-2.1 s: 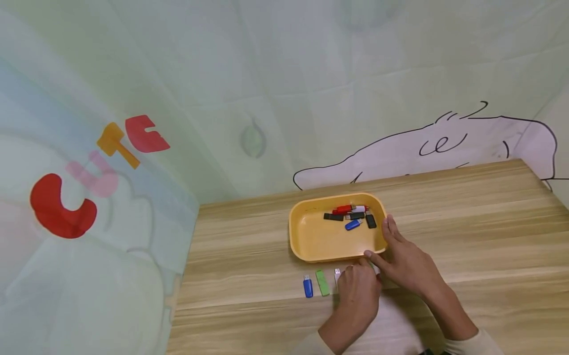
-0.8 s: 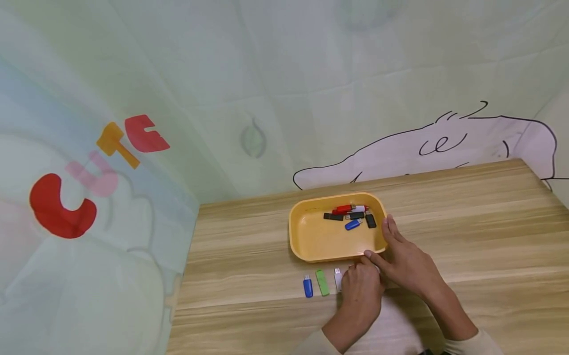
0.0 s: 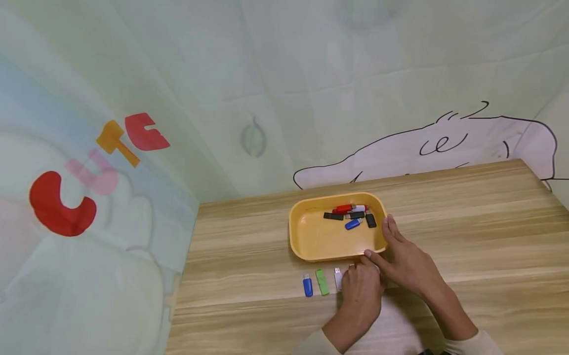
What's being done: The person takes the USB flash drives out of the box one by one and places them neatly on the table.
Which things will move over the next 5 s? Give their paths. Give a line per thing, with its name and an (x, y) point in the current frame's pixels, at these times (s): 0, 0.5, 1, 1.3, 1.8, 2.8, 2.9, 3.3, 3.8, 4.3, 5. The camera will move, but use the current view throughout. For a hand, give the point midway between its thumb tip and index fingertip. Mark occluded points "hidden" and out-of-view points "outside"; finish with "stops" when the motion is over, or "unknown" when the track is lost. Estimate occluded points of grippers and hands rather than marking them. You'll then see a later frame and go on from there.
left hand: (361, 269) (360, 269) (361, 269) (363, 268) (352, 263) (322, 236) (321, 234) (318, 228) (323, 222) (333, 221) (342, 221)

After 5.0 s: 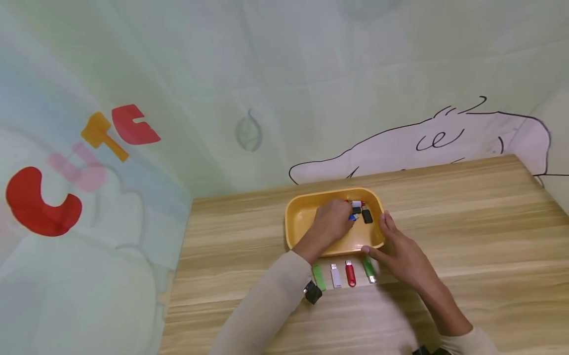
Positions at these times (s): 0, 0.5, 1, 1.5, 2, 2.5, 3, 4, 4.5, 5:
blue USB flash drive: (352, 218) (353, 219) (353, 218) (353, 219) (351, 217) (344, 214) (342, 218) (348, 245) (353, 259) (358, 268)
left hand: (338, 217) (340, 219) (338, 215) (339, 215) (337, 216) (331, 217) (330, 220) (339, 245) (342, 258) (347, 268)

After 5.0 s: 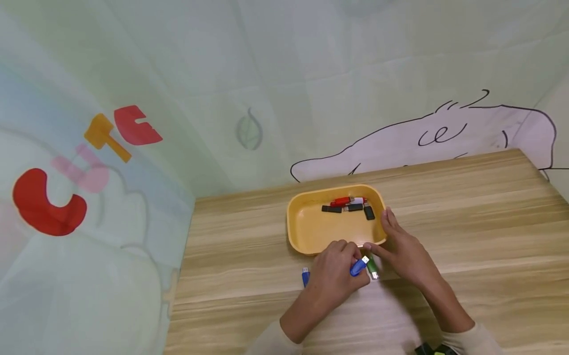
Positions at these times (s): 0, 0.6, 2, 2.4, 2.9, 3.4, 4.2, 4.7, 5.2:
blue USB flash drive: (359, 265) (366, 270) (380, 275) (383, 276) (389, 277) hidden hidden hidden hidden
left hand: (349, 265) (357, 270) (370, 272) (374, 269) (376, 274) (375, 273) (377, 269) stops

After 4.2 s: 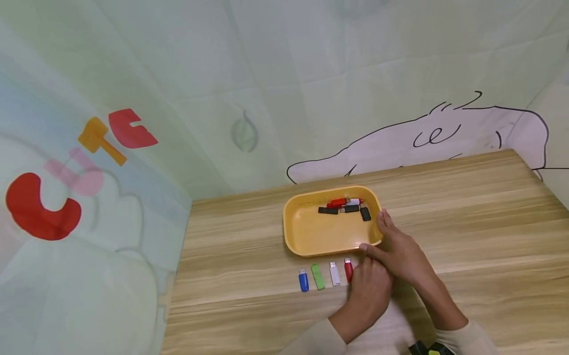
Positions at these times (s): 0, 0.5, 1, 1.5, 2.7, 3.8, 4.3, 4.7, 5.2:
left hand: (373, 270) (373, 269) (376, 272) (373, 274) (363, 261) (325, 221) (319, 215) (323, 208) (327, 208)

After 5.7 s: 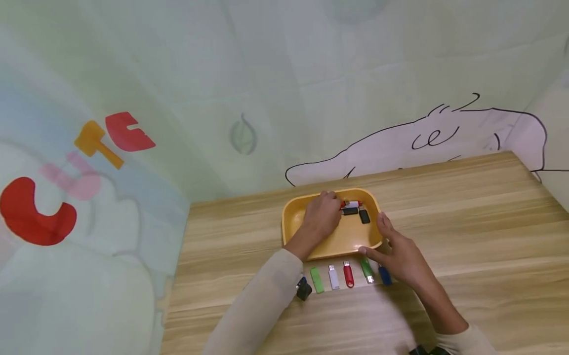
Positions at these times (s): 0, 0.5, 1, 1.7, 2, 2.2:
red USB flash drive: (342, 204) (342, 204) (341, 207) (338, 209) (336, 211) (332, 212)

